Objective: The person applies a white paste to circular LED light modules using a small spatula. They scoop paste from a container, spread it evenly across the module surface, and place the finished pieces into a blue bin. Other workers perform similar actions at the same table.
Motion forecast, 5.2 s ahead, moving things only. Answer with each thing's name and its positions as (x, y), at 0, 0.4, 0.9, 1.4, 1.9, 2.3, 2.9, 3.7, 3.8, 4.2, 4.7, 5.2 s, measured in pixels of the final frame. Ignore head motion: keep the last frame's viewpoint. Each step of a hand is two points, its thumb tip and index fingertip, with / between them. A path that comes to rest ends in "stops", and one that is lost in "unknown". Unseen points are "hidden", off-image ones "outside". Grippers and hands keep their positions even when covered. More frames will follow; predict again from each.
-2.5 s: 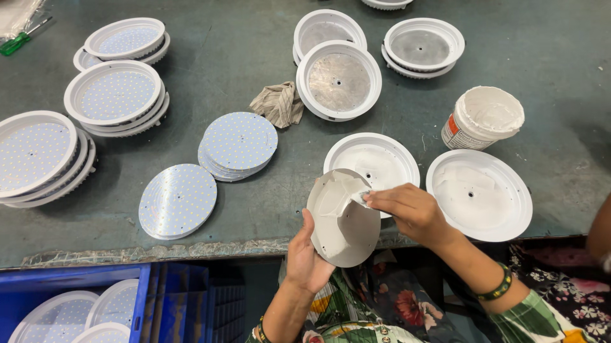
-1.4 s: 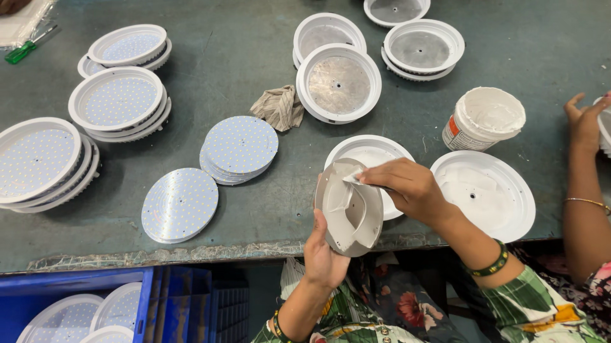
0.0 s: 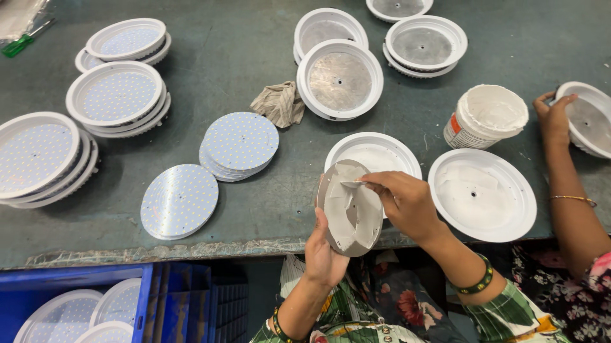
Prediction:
small paste spatula: (354, 184) (347, 192) (363, 208) (360, 240) (367, 202) (382, 221) (465, 209) (405, 194) (402, 197) (407, 202) (412, 213) (551, 187)
round LED board: (350, 208) (349, 205) (351, 200) (344, 197) (351, 191) (347, 163) (377, 175) (200, 88) (134, 72) (88, 76) (114, 80) (114, 80)
white round lamp housing: (373, 174) (373, 174) (373, 174) (373, 174) (373, 174) (373, 174) (373, 174) (203, 89) (136, 73) (89, 78) (114, 80) (114, 80)
left hand: (315, 210)/(338, 189) (314, 206)/(341, 189) (315, 202)/(346, 187) (305, 195)/(334, 180) (310, 187)/(339, 174) (319, 158)/(337, 141) (390, 230)/(397, 191) (215, 132)/(212, 112) (166, 106)/(161, 90) (133, 96)/(124, 82) (285, 158)/(268, 118) (250, 159)/(250, 136)
right hand: (376, 189)/(366, 180) (371, 198)/(361, 187) (392, 219)/(374, 208) (385, 249)/(374, 240) (387, 209)/(378, 199) (406, 228)/(398, 215) (476, 210)/(477, 198) (417, 189)/(414, 185) (410, 185)/(406, 181) (399, 178)/(395, 176) (427, 213)/(420, 208) (558, 189)/(559, 181)

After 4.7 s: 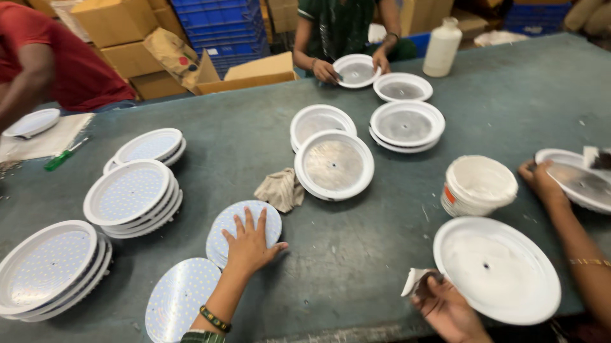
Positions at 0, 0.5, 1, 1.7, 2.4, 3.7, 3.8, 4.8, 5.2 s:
small paste spatula: (421, 282) (551, 237) (504, 232) (355, 248) (347, 308) (341, 282) (339, 310) (375, 281) (362, 325)
round LED board: (245, 232) (242, 234) (285, 273) (359, 277) (328, 288) (357, 295) (353, 294) (352, 297) (335, 282)
left hand: (281, 244)/(259, 209) (244, 257)/(242, 234) (258, 291)/(269, 269) (333, 288)/(357, 267) (292, 299)/(316, 270) (322, 301)/(330, 259) (316, 300)/(325, 259) (306, 297)/(322, 260) (298, 292)/(301, 255)
right hand: (436, 279)/(428, 274) (559, 237)/(556, 229) (511, 233)/(509, 227) (377, 262)/(363, 249) (376, 319)/(359, 307) (371, 293)/(351, 282) (369, 320)/(349, 311) (398, 290)/(384, 286) (387, 337)/(369, 327)

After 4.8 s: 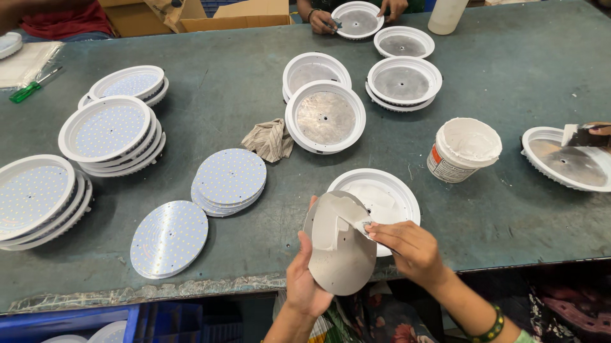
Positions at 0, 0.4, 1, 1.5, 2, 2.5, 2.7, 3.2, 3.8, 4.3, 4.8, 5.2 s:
small paste spatula: (365, 228) (347, 264) (349, 220) (352, 263) (330, 233) (362, 280) (357, 215) (358, 281) (354, 267) (367, 240) (398, 270) (451, 244)
round LED board: (340, 242) (326, 229) (339, 241) (330, 231) (341, 237) (347, 241) (358, 244) (347, 237) (347, 233) (364, 234) (364, 215) (386, 212)
left hand: (299, 232)/(317, 204) (292, 228)/(297, 198) (300, 231)/(316, 201) (294, 224)/(300, 196) (302, 223)/(315, 196) (304, 222)/(320, 199) (313, 224)/(329, 199) (306, 219)/(322, 194) (303, 219)/(316, 194) (316, 221)/(329, 194) (315, 198)/(327, 176) (408, 251)/(417, 220)
right hand: (385, 239)/(372, 232) (367, 277)/(353, 265) (371, 225)/(360, 222) (378, 274)/(365, 262) (349, 242)/(337, 233) (388, 276)/(370, 270) (376, 225)/(368, 215) (380, 287)/(371, 280) (382, 275)/(367, 266) (396, 253)/(381, 242) (422, 279)/(413, 268) (469, 254)/(468, 247)

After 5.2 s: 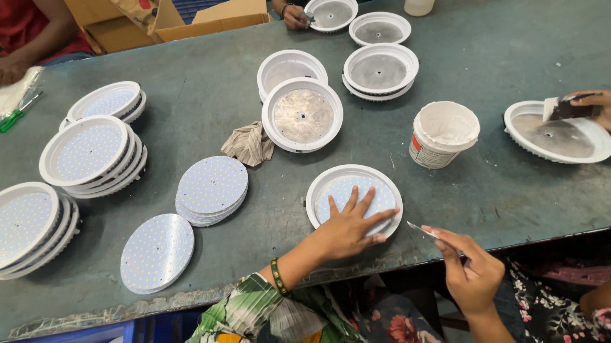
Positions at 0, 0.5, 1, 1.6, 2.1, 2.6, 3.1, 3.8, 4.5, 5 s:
small paste spatula: (420, 229) (442, 222) (438, 217) (439, 215) (427, 201) (423, 210) (436, 217) (431, 214) (437, 208) (442, 210)
round LED board: (355, 203) (350, 206) (345, 212) (339, 208) (162, 220) outside outside outside hidden hidden
white round lamp housing: (354, 206) (352, 206) (348, 212) (343, 208) (228, 232) outside outside outside hidden hidden
white round lamp housing: (302, 114) (302, 114) (302, 114) (302, 114) (302, 114) (302, 114) (302, 114) (302, 114) (306, 108) (331, 190)
left hand: (384, 240)/(392, 207) (364, 264)/(372, 225) (346, 258)/(360, 237) (340, 241)/(349, 236) (207, 261)/(211, 248) (27, 246)/(19, 238) (38, 229)/(33, 228) (214, 155)/(201, 132) (329, 127)/(330, 118) (322, 230)/(335, 220)
right hand: (437, 238)/(436, 230) (452, 222)/(450, 215) (449, 217)/(447, 213) (449, 214)/(448, 210) (437, 204)/(435, 203) (433, 213)/(432, 210) (445, 215)/(444, 214) (441, 213)/(439, 207) (448, 204)/(442, 200) (454, 207)/(450, 203)

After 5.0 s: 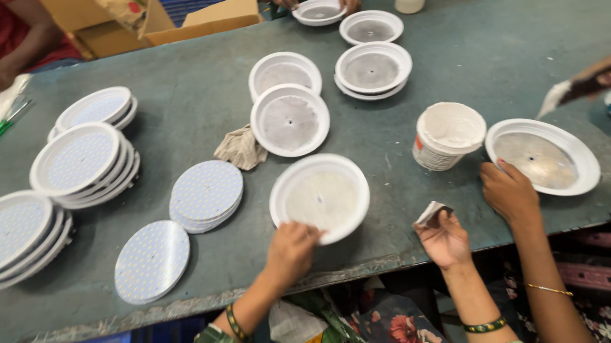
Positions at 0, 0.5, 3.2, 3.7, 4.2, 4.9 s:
small paste spatula: (432, 215) (426, 213) (422, 212) (420, 211) (421, 213) (485, 111)
white round lamp housing: (320, 198) (341, 221) stops
round LED board: (206, 190) (206, 190) hidden hidden (281, 226) (290, 231)
right hand: (444, 212)/(440, 208) (436, 212)/(434, 211) (434, 210)/(428, 207) (432, 209)/(426, 206) (433, 210)/(427, 209) (492, 116)/(488, 107)

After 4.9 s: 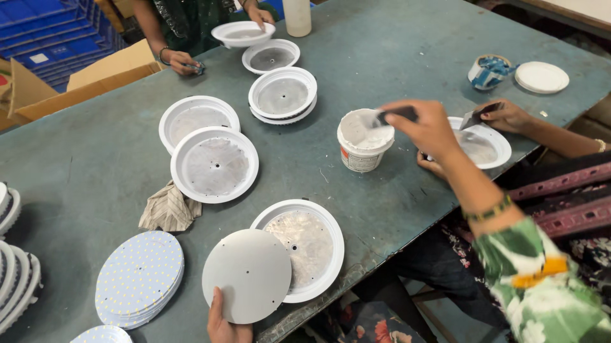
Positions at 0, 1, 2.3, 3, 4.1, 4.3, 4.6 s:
small paste spatula: (387, 117) (371, 140) (399, 130) (252, 272) (257, 281) (261, 312) (252, 265)
round LED board: (247, 275) (249, 277) (249, 286) (276, 280) (269, 301) (266, 302) (272, 304)
left hand: (215, 290)/(226, 273) (228, 276)/(240, 270) (211, 305)/(228, 283) (241, 299)/(266, 270) (246, 312)/(240, 269) (240, 313)/(237, 267) (249, 313)/(245, 268)
right hand: (393, 120)/(388, 113) (373, 143)/(362, 142) (403, 128)/(400, 122) (281, 280)/(258, 277) (286, 280)/(266, 273) (291, 306)/(268, 304) (284, 265)/(263, 258)

